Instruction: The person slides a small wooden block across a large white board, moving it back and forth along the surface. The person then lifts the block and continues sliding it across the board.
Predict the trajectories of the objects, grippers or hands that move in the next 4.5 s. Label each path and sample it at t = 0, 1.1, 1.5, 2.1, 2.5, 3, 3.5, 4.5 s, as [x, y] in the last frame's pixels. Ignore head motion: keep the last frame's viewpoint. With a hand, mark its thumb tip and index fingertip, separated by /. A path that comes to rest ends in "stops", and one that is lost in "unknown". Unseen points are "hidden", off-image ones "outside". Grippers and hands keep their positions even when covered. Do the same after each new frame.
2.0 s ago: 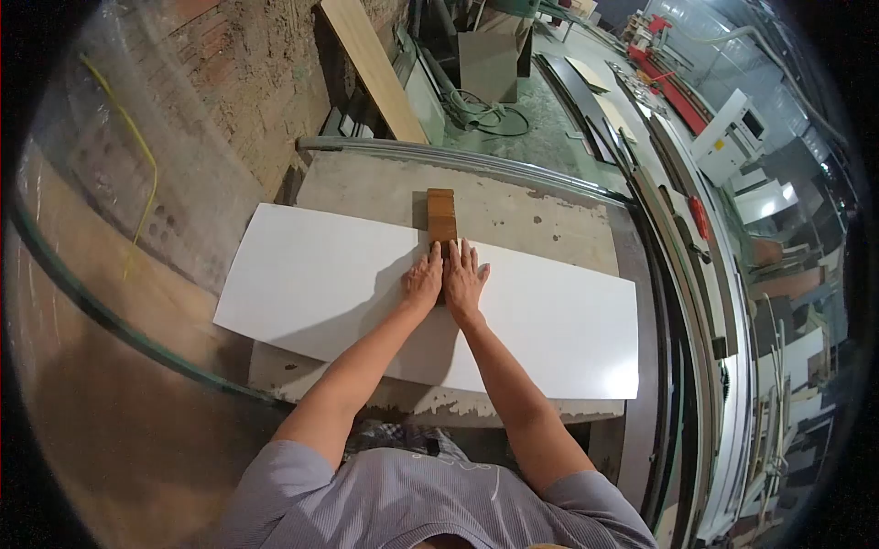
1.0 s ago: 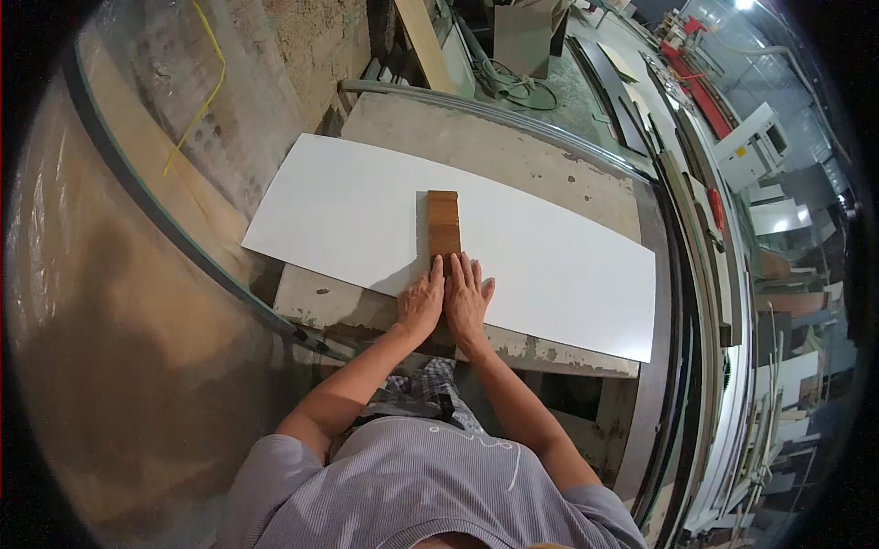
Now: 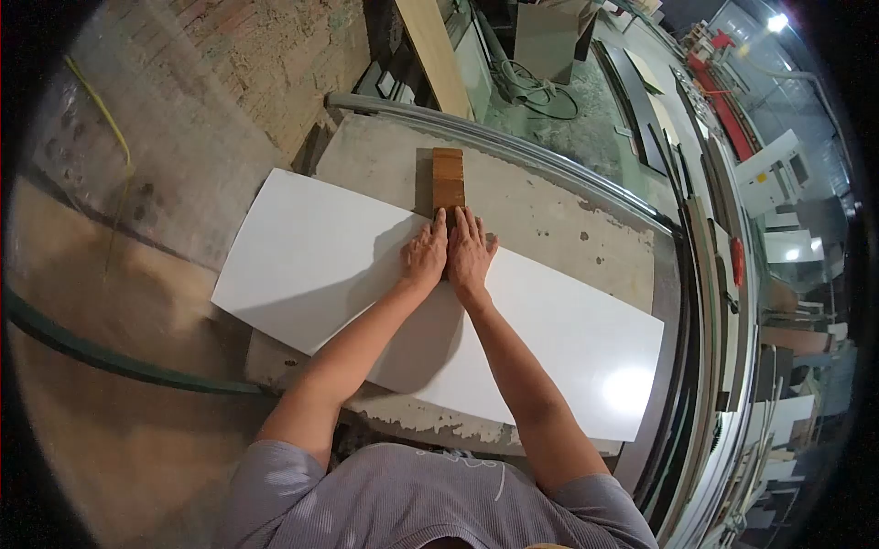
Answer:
small brown wooden block: [449, 206] [433, 305] [399, 340] [391, 282] [405, 219] [419, 183] [425, 238] [356, 334]
left hand: [442, 234]/[438, 209] [425, 339]/[423, 311] [397, 376]/[389, 350] [389, 318]/[382, 291] [402, 246]/[395, 224] [410, 210]/[407, 189] [414, 270]/[412, 244] [359, 372]/[346, 345]
right hand: [455, 231]/[462, 210] [436, 334]/[448, 310] [404, 375]/[414, 349] [398, 315]/[407, 289] [409, 247]/[420, 222] [421, 208]/[430, 186] [428, 269]/[435, 241] [370, 366]/[371, 340]

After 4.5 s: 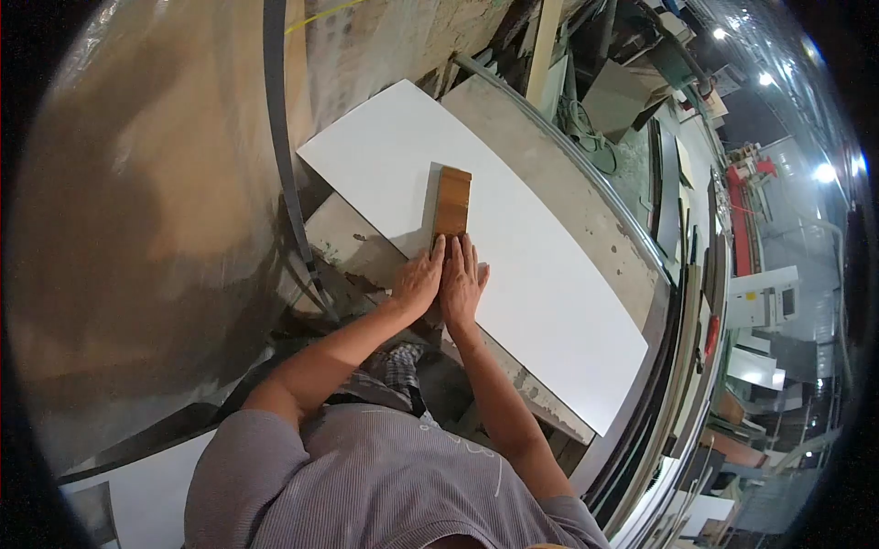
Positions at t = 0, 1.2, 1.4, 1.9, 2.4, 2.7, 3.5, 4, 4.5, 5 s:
small brown wooden block: [450, 231] [511, 148] [515, 151] [523, 216] [567, 347] [586, 388] [634, 380] [645, 358] [630, 380] [624, 388]
left hand: [437, 265]/[438, 235] [499, 164]/[499, 146] [505, 170]/[504, 150] [516, 240]/[517, 217] [555, 362]/[564, 342] [565, 401]/[583, 389] [621, 395]/[632, 380] [636, 372]/[642, 357] [616, 396]/[624, 380] [607, 405]/[618, 390]
right hand: [446, 265]/[458, 242] [510, 165]/[520, 152] [511, 171]/[525, 157] [519, 242]/[536, 228] [554, 364]/[571, 360] [569, 406]/[585, 403] [621, 394]/[633, 389] [634, 371]/[645, 365] [618, 397]/[629, 389] [612, 406]/[622, 399]

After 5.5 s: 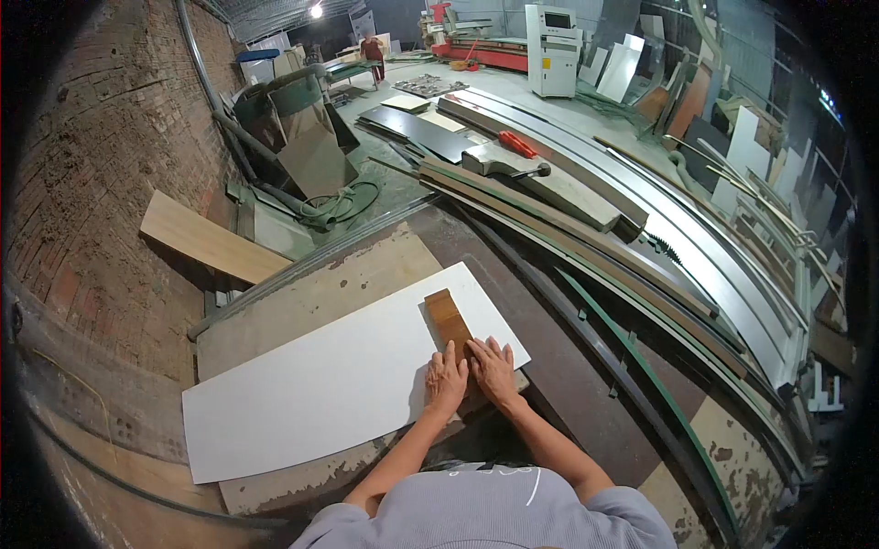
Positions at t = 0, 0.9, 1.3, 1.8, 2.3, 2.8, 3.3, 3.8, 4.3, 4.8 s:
small brown wooden block: [456, 338] [439, 328] [439, 330] [440, 331] [441, 332] [437, 320] [419, 284] [419, 289] [397, 364] [360, 360]
left hand: [464, 362]/[449, 343] [448, 350]/[436, 334] [447, 349]/[438, 334] [444, 349]/[435, 336] [448, 353]/[434, 336] [448, 338]/[428, 320] [430, 303]/[413, 289] [431, 303]/[412, 290] [406, 393]/[389, 369] [367, 384]/[351, 363]
right hand: [473, 360]/[472, 341] [459, 351]/[456, 332] [458, 351]/[455, 332] [459, 351]/[456, 333] [459, 354]/[457, 335] [451, 337]/[449, 316] [432, 299]/[431, 282] [433, 302]/[432, 285] [410, 395]/[414, 372] [370, 382]/[373, 361]

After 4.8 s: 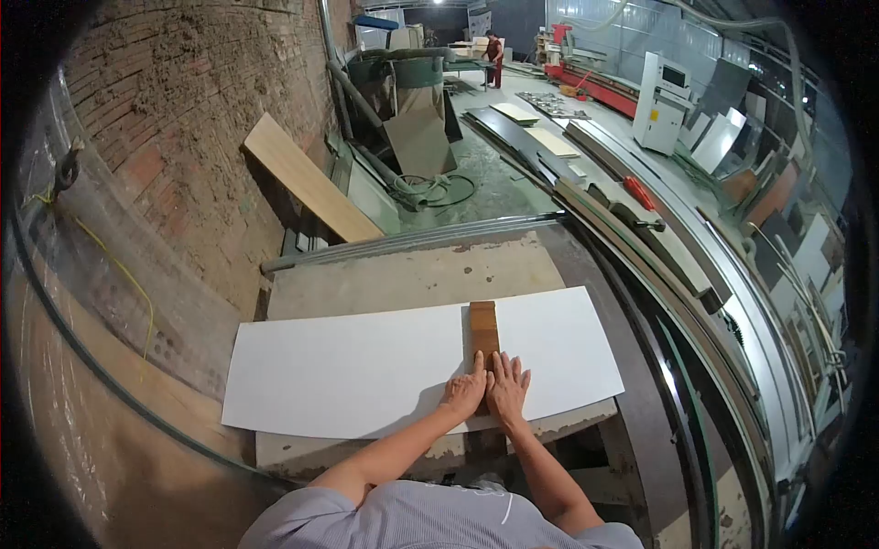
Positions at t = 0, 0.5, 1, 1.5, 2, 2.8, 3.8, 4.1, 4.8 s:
small brown wooden block: [486, 350] [513, 313] [517, 280] [527, 309] [521, 326] [498, 358] [489, 345] [500, 308] [502, 288]
left hand: [486, 375]/[474, 351] [516, 337]/[504, 317] [523, 299]/[510, 281] [532, 335]/[519, 314] [529, 351]/[515, 330] [503, 385]/[489, 360] [492, 374]/[480, 350] [504, 332]/[492, 312] [502, 308]/[494, 289]
right hand: [490, 375]/[498, 354] [521, 336]/[525, 318] [530, 295]/[530, 280] [536, 331]/[540, 312] [534, 348]/[535, 329] [507, 383]/[513, 359] [498, 375]/[503, 351] [510, 333]/[514, 312] [509, 308]/[513, 290]

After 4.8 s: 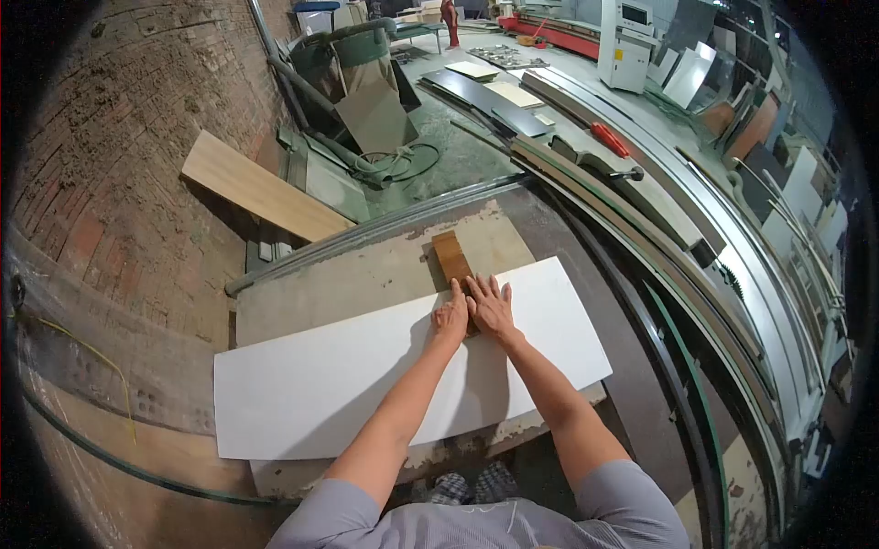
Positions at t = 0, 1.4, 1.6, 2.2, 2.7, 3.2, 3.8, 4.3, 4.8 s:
small brown wooden block: [459, 277] [412, 327] [414, 303] [419, 280] [411, 379] [405, 398] [402, 352] [398, 290] [399, 306]
left hand: [462, 300]/[451, 279] [420, 354]/[408, 331] [422, 327]/[409, 305] [426, 302]/[415, 284] [416, 408]/[405, 381] [408, 431]/[392, 405] [410, 383]/[393, 358] [405, 314]/[389, 296] [406, 331]/[393, 312]

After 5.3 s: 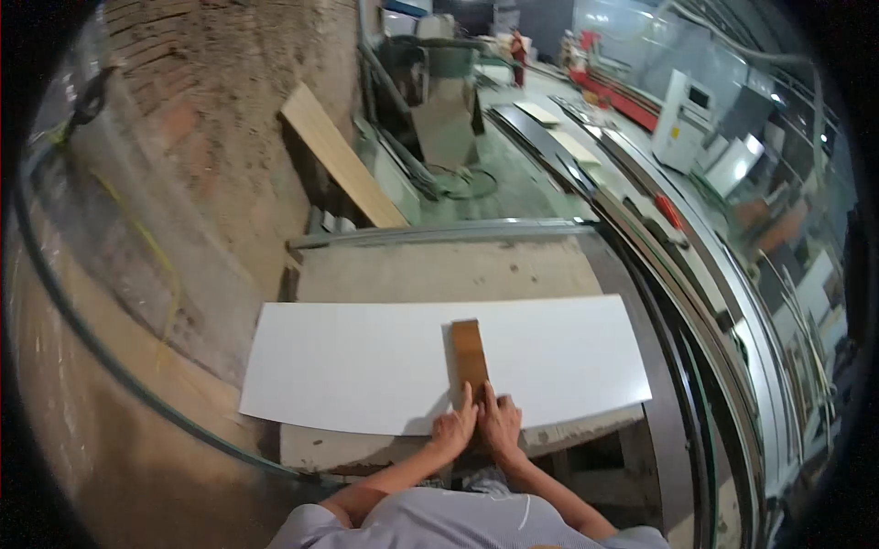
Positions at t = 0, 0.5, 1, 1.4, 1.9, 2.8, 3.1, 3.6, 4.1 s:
small brown wooden block: [474, 375] [471, 366] [480, 310] [492, 283] [496, 327] [443, 368] [442, 345] [442, 306] [445, 295]
left hand: [479, 410]/[464, 383] [473, 402]/[460, 376] [482, 337]/[470, 315] [491, 306]/[480, 287] [498, 354]/[489, 331] [452, 400]/[437, 373] [450, 375]/[435, 350] [447, 328]/[435, 307] [448, 313]/[437, 296]
right hand: [481, 406]/[489, 383] [479, 396]/[487, 375] [490, 330]/[493, 314] [497, 304]/[502, 287] [506, 349]/[509, 332] [459, 394]/[459, 373] [457, 370]/[457, 350] [455, 325]/[455, 308] [456, 312]/[457, 297]

